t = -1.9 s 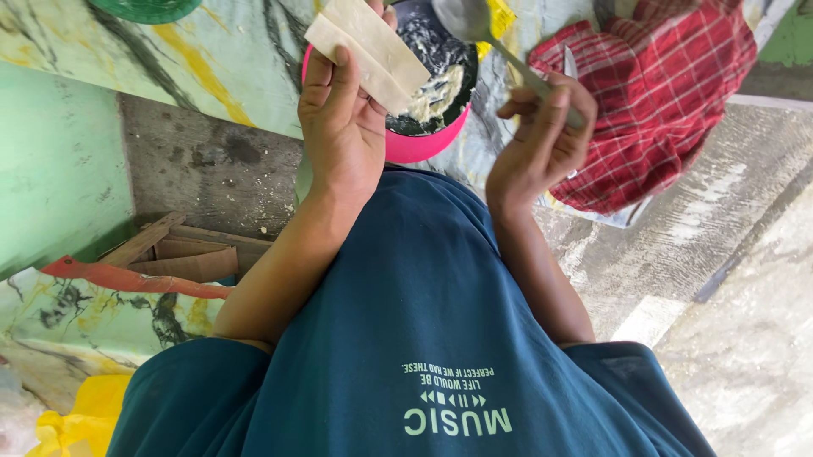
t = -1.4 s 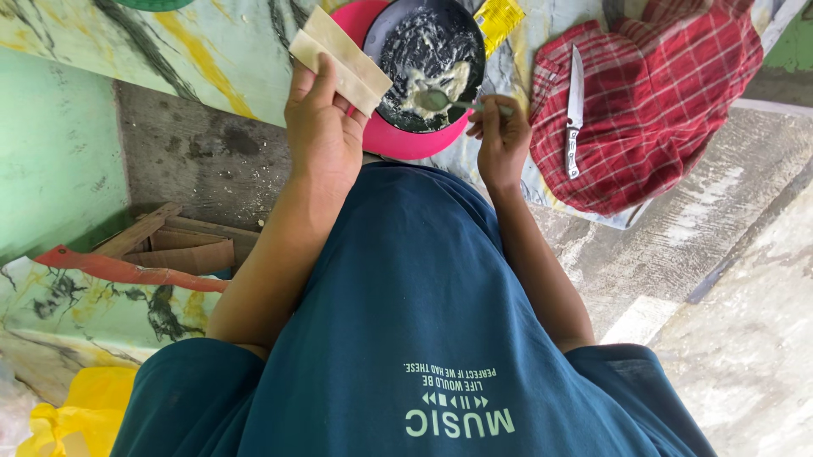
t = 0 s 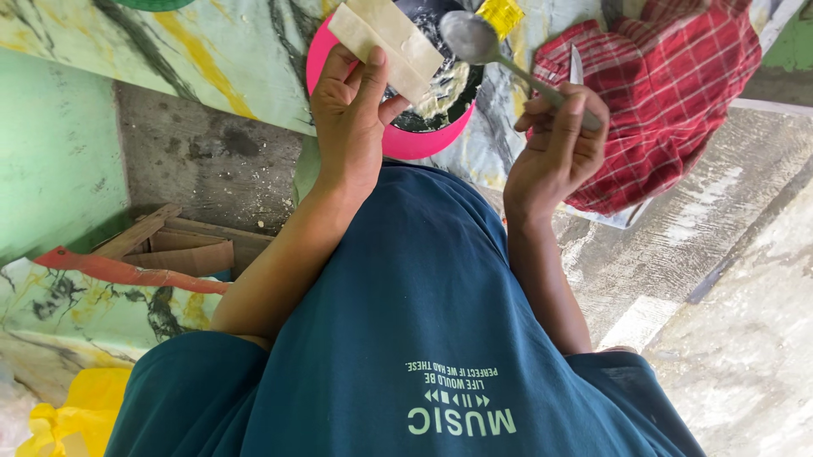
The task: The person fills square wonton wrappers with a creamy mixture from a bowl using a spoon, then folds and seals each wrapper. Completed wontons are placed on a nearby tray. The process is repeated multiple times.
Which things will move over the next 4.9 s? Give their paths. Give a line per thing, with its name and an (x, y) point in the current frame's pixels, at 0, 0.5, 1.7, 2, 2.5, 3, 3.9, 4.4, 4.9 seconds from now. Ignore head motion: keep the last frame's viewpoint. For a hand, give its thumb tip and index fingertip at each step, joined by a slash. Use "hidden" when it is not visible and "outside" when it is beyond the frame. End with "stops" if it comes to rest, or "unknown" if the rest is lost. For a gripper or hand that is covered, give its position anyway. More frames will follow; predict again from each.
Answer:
metal spoon: (514, 69) (507, 70) (494, 66) (509, 52) (495, 58) (483, 74) (519, 64) (509, 78) (475, 75)
pale wonton wrapper: (386, 44) (375, 29) (412, 67) (413, 66) (418, 64) (370, 38) (392, 52) (367, 49) (337, 50)
left hand: (377, 54)/(384, 43) (366, 49)/(374, 37) (403, 75)/(412, 46) (406, 75)/(415, 47) (405, 70)/(422, 48) (347, 43)/(363, 22) (370, 59)/(383, 49) (347, 59)/(356, 35) (303, 57)/(317, 27)
right hand: (578, 99)/(564, 85) (570, 111)/(555, 95) (566, 101)/(551, 84) (571, 90)/(556, 72) (565, 93)/(550, 74) (542, 103)/(531, 87) (557, 99)/(548, 81) (558, 100)/(545, 87) (502, 82)/(496, 77)

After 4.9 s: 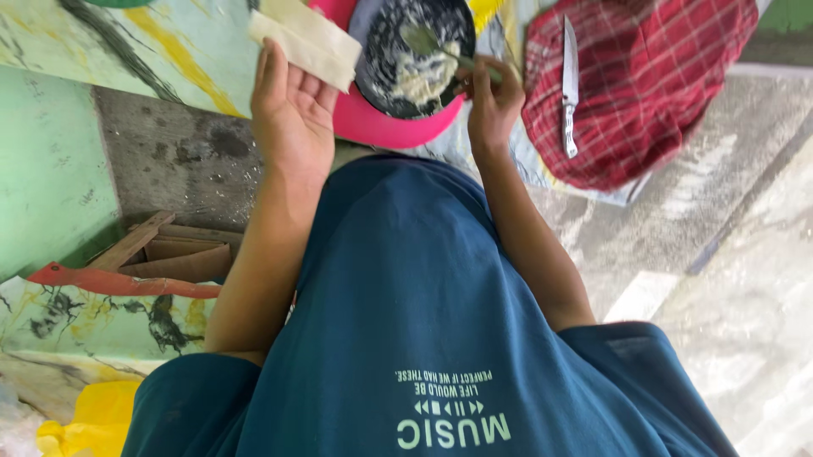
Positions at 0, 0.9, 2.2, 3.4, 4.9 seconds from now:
metal spoon: (455, 57) (475, 40) stops
pale wonton wrapper: (306, 41) (405, 74) (386, 82) outside hidden
left hand: (269, 50)/(283, 17) (379, 58)/(406, 58) (376, 57)/(404, 44) outside outside
right hand: (483, 63)/(477, 58) (407, 116)/(418, 61) (401, 113)/(399, 103) outside (428, 32)/(430, 38)

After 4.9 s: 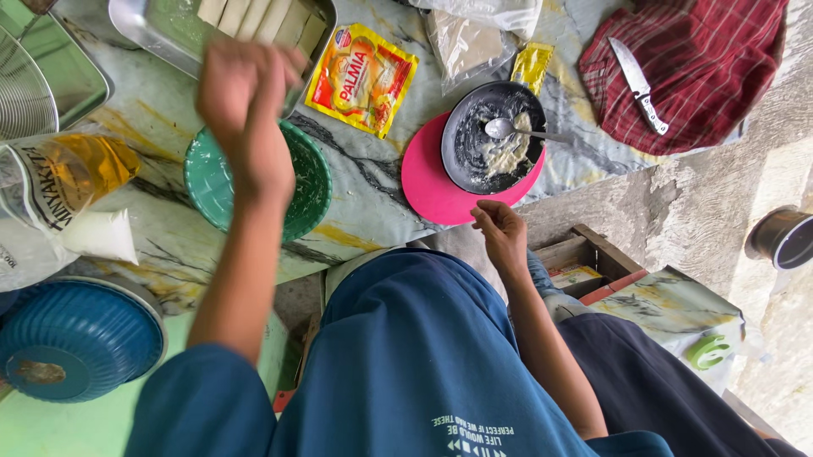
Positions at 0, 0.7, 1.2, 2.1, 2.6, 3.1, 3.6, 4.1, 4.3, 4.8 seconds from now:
metal spoon: (526, 132) (526, 132) (526, 132) (526, 132) (526, 132) (507, 138) (508, 125) (548, 134) (547, 154) (568, 135)
pale wonton wrapper: hidden hidden hidden (477, 185) (486, 233) (460, 256) (458, 251) (458, 245) (480, 240) (504, 260)
left hand: (273, 75)/(273, 77) (491, 453)/(478, 429) (570, 453)/(551, 434) (491, 189)/(484, 176) (490, 234)/(490, 218) (459, 246)/(459, 240) (449, 253)/(450, 240) (447, 243)/(453, 233) (468, 240)/(471, 227) (493, 265)/(497, 247)
right hand: (476, 209)/(477, 203) (533, 104)/(536, 98) unknown

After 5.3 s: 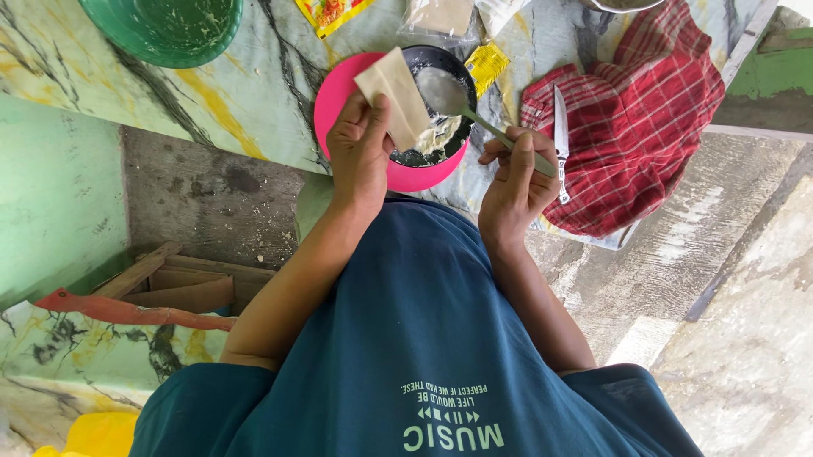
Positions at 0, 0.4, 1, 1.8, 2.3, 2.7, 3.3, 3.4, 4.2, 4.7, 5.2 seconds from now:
metal spoon: (485, 124) (490, 100) (460, 113) (486, 120) (481, 138) (474, 132) (452, 123) (438, 120) (463, 122) (469, 125) (461, 131)
pale wonton wrapper: (395, 99) (416, 117) (401, 108) (383, 122) (375, 97) (360, 93) (316, 70) (351, 86) (324, 73) (343, 93) (359, 100)
left hand: (381, 99)/(394, 89) (396, 115)/(410, 103) (372, 102)/(387, 89) (367, 114)/(376, 109) (358, 98)/(365, 88) (336, 102)/(342, 83) (296, 87)/(302, 64) (326, 94)/(332, 72) (302, 89)/(311, 56) (314, 102)/(327, 71) (335, 111)/(343, 87)
right hand: (527, 142)/(511, 134) (534, 119)/(515, 110) (510, 133)/(492, 123) (521, 129)/(507, 125) (520, 146)/(503, 143) (507, 145)/(494, 139) (494, 137)/(479, 133) (484, 130)/(470, 124) (507, 135)/(492, 128) (508, 134)/(493, 128) (506, 144)/(491, 138)

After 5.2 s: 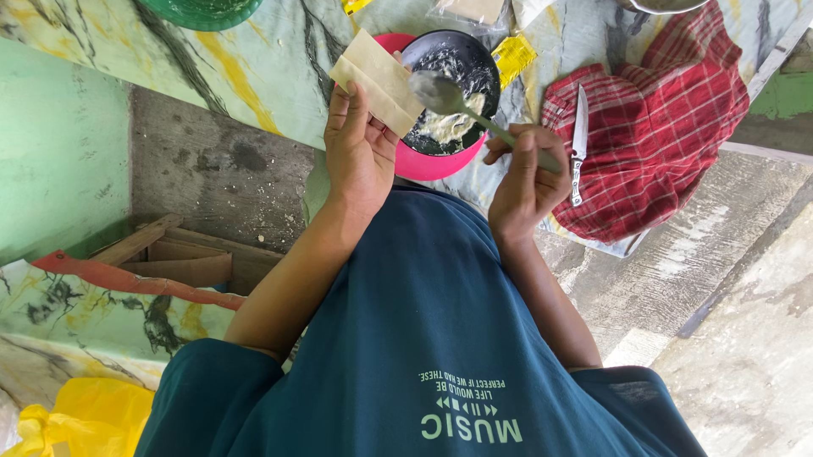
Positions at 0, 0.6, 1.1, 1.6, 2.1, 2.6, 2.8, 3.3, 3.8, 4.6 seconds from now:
metal spoon: (483, 122) (472, 119) (488, 130) (505, 127) (513, 111) (495, 114) (504, 97) (474, 109) (484, 118) (495, 127)
pale wonton wrapper: (379, 83) (372, 75) (349, 84) (391, 82) (389, 90) (409, 105) (423, 119) (400, 92) (396, 77) (365, 68)
left hand: (353, 93)/(362, 68) (345, 81)/(358, 50) (319, 88)/(330, 64) (358, 84)/(377, 59) (351, 86)/(379, 63) (379, 95)/(402, 88) (402, 108)/(423, 97) (372, 86)/(397, 65) (369, 77)/(392, 50) (335, 78)/(348, 43)
right hand: (528, 138)/(512, 131) (525, 133)/(509, 127) (502, 133)/(495, 126) (558, 129)/(538, 126) (561, 126)/(540, 121) (545, 122)/(527, 119) (558, 101)/(537, 96) (529, 127)/(507, 120) (540, 141)/(521, 130) (541, 147)/(524, 137)

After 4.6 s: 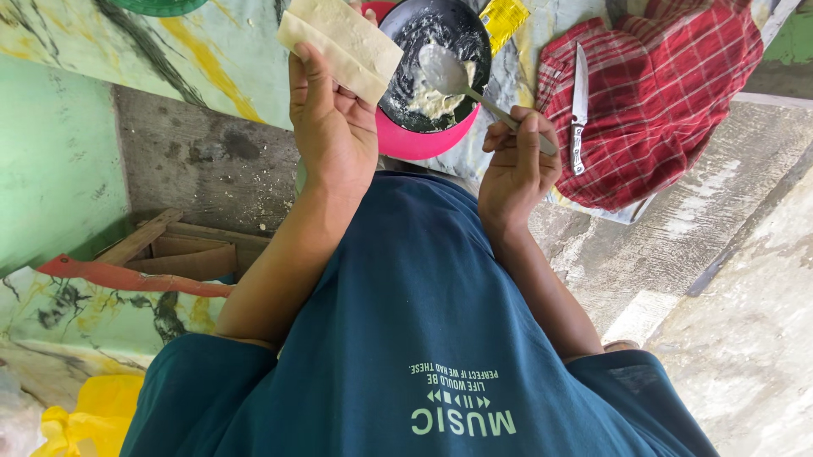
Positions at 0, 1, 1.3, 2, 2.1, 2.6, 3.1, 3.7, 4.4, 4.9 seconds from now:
metal spoon: (485, 103) (494, 103) (473, 96) (483, 108) (495, 105) (495, 98) (508, 85) (358, 45) outside outside
pale wonton wrapper: (340, 46) (343, 43) (329, 48) (373, 52) (373, 52) (358, 47) (360, 40) (301, 27) (250, 2) (281, 19)
left hand: (308, 59)/(321, 18) (296, 53)/(315, 14) (290, 59)/(306, 19) (333, 51)/(362, 18) (333, 52)/(362, 15) (322, 52)/(349, 19) (326, 45)/(354, 8) (249, 21)/outside outside outside/(299, 8)
right hand: (535, 122)/(517, 112) (550, 125)/(531, 115) (498, 104)/(488, 98) (561, 110)/(540, 110) (571, 110)/(550, 109) (566, 109)/(545, 105) (571, 104)/(553, 100) (484, 89)/(468, 86) (381, 141)/(409, 134) (294, 68)/(303, 32)

